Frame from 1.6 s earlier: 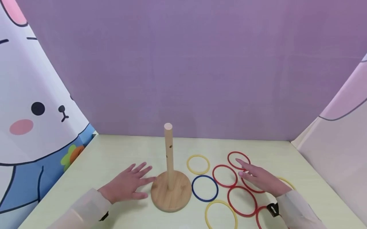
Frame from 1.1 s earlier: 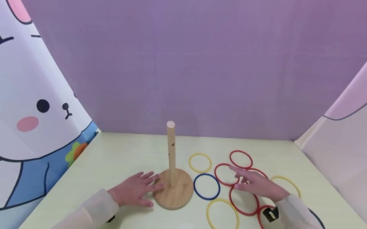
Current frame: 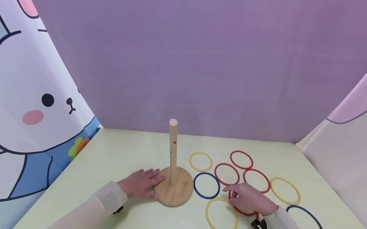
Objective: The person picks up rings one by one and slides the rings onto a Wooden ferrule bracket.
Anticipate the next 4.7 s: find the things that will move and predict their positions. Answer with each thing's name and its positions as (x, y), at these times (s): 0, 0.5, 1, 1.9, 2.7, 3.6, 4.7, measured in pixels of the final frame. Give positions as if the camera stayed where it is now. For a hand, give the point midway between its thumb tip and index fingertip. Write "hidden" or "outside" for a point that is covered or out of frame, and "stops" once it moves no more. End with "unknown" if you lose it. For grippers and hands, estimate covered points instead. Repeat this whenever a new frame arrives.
yellow plastic ring: (222, 214) (222, 214) (221, 215) (221, 218) (218, 217) (219, 213) (224, 182)
right hand: (225, 200) (223, 203) (222, 202) (222, 204) (220, 204) (224, 201) (230, 172)

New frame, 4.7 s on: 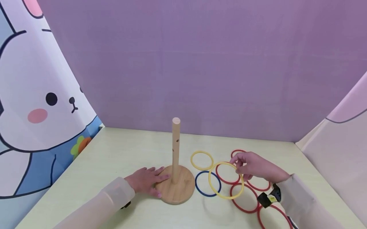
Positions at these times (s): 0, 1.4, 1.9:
yellow plastic ring: (226, 180) (219, 148) (213, 134)
right hand: (231, 170) (228, 142) (223, 130)

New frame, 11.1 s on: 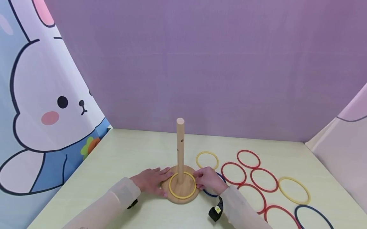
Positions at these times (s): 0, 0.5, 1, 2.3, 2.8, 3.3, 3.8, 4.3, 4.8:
blue plastic ring: (213, 184) (213, 184) (213, 184) (213, 184) (214, 184) (216, 188) (214, 190) (214, 194) (213, 199)
right hand: (192, 180) (196, 179) (204, 174) (205, 176) (205, 176) (205, 179) (205, 179) (207, 182) (210, 188)

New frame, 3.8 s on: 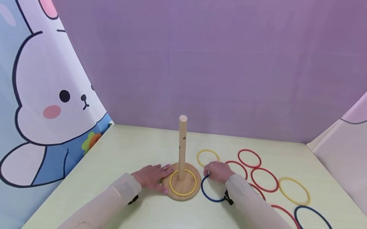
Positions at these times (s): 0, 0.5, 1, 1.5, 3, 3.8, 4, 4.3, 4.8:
blue plastic ring: (214, 188) (214, 192) (213, 197) (216, 199) (217, 185) (223, 176) (225, 174) (223, 171) (222, 164)
right hand: (205, 177) (207, 180) (210, 186) (216, 189) (221, 173) (226, 165) (227, 162) (226, 159) (227, 153)

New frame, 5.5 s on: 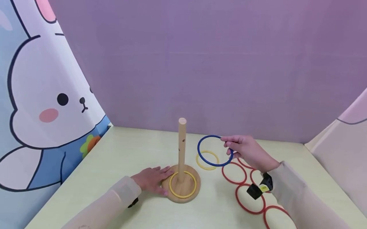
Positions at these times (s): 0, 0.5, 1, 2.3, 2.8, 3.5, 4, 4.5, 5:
blue plastic ring: (216, 151) (211, 143) (213, 127) (194, 122) (188, 131) (185, 137) (181, 145) (181, 153) (183, 159)
right hand: (223, 143) (221, 134) (223, 121) (204, 121) (201, 125) (196, 132) (193, 140) (192, 148) (192, 156)

